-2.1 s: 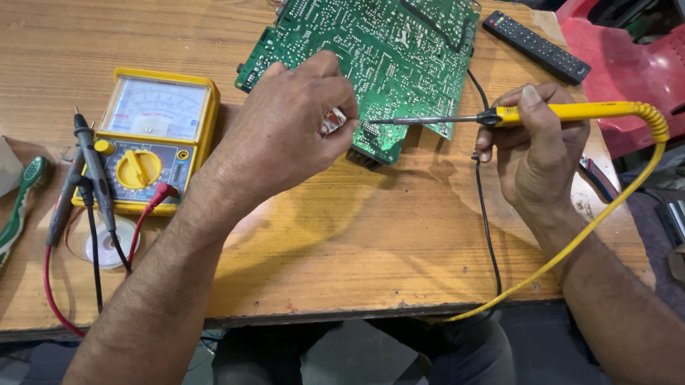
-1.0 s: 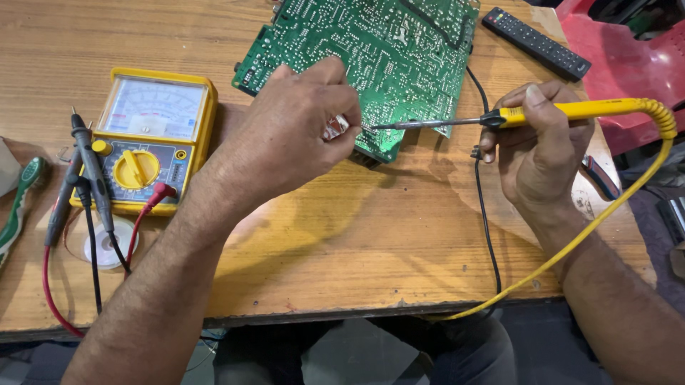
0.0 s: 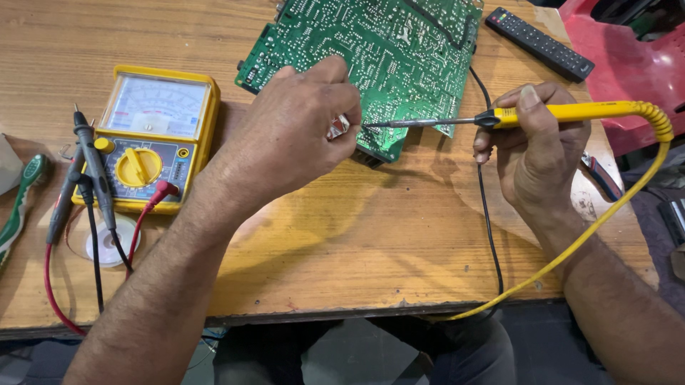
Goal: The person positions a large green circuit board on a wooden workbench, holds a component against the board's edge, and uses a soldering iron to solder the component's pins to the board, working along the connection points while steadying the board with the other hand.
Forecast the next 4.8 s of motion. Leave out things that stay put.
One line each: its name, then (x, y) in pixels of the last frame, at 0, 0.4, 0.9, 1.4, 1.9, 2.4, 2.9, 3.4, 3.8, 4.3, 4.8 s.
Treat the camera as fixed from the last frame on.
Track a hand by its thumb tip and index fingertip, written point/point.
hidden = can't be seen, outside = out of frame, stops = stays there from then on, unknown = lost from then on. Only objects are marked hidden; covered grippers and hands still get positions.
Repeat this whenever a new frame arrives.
yellow soldering iron: (513, 117) (514, 121) (508, 159) (553, 164) (580, 160) (615, 200) (590, 247) (570, 242) (563, 240) stops
small red and white solder wire bundle: (338, 127) (338, 127) (336, 125) (258, 52) (294, 104) (359, 147) (412, 123) (407, 134) stops
large green circuit board: (368, 56) (368, 56) (368, 56) (370, 59) (402, 68) (434, 75) (412, 74) stops
left hand: (354, 127)/(343, 131) (352, 126)/(343, 130) (356, 126)/(344, 129) (287, 46)/(280, 40) (315, 88)/(306, 88) (383, 141)/(374, 137) (434, 145)/(424, 135) (427, 153)/(418, 144) (424, 152)/(417, 144) stops
right hand: (533, 95)/(514, 113) (533, 100)/(514, 117) (520, 141)/(513, 149) (574, 169)/(562, 155) (582, 177)/(592, 130) (641, 210)/(615, 175) (618, 240)/(591, 234) (595, 229)/(572, 229) (584, 229)/(564, 229) stops

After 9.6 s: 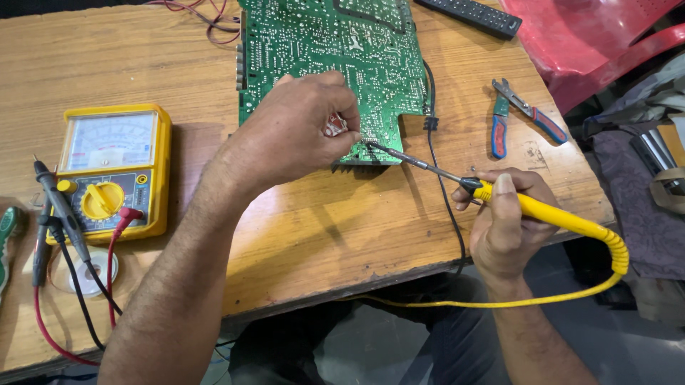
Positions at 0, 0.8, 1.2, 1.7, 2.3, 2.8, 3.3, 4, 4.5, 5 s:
yellow soldering iron: (492, 194) (491, 193) (492, 194) (496, 195) (492, 194) (495, 194) (493, 194) (497, 196) (511, 201) (506, 203)
left hand: (356, 136)/(345, 137) (357, 137)/(347, 137) (358, 138)/(346, 138) (357, 137)/(347, 135) (362, 139)/(348, 138) (361, 139)/(350, 137) (361, 139)/(349, 137) (362, 142)/(353, 137) (367, 149)/(361, 141) (361, 141)/(360, 132)
right hand: (507, 183)/(492, 184) (505, 183)/(491, 182) (505, 183)/(489, 184) (512, 184)/(496, 182) (508, 183)/(495, 180) (512, 183)/(497, 180) (509, 182)/(496, 181) (514, 182)/(497, 181) (524, 183)/(502, 187) (519, 188)/(500, 187)

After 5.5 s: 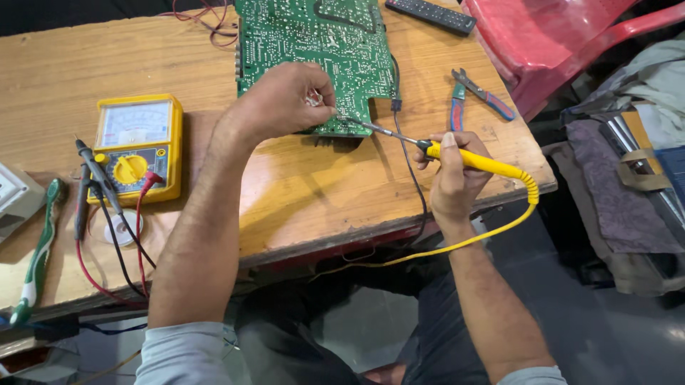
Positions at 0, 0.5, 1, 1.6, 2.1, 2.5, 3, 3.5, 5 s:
right hand: (450, 139)/(439, 141) (447, 138)/(435, 140) (448, 138)/(436, 140) (452, 137)/(441, 140) (446, 135)/(434, 139) (445, 135)/(433, 140) (437, 144)/(428, 150) (449, 141)/(437, 150) (448, 138)/(437, 146)

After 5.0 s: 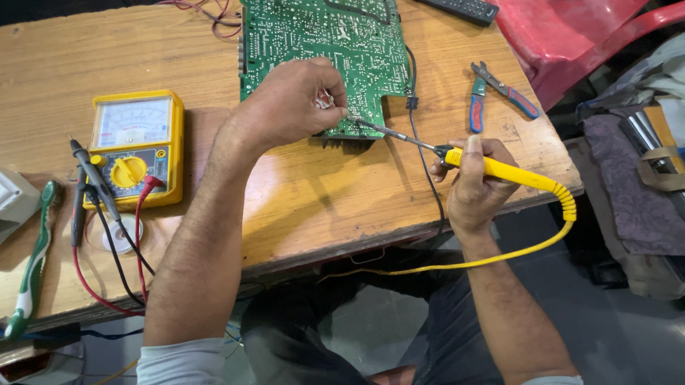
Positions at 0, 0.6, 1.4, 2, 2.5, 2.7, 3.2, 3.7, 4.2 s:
yellow soldering iron: (460, 158) (460, 159) (464, 157) (461, 156) (460, 157) (460, 158) (460, 157) (480, 154) (485, 154)
small red and white solder wire bundle: (324, 99) (324, 100) (322, 97) (322, 97) (322, 97) (322, 97) (321, 97) (273, 57) (258, 49)
left hand: (341, 109)/(334, 107) (341, 110)/(334, 107) (342, 108)/(334, 103) (341, 107)/(333, 103) (341, 108)/(333, 102) (341, 108)/(333, 102) (341, 106)/(333, 102) (306, 61)/(294, 60) (289, 52)/(277, 50)
right hand: (474, 143)/(460, 152) (474, 142)/(459, 151) (481, 139)/(463, 150) (479, 140)/(460, 149) (475, 140)/(461, 149) (475, 142)/(460, 151) (478, 142)/(464, 150) (500, 138)/(482, 144) (507, 140)/(487, 144)

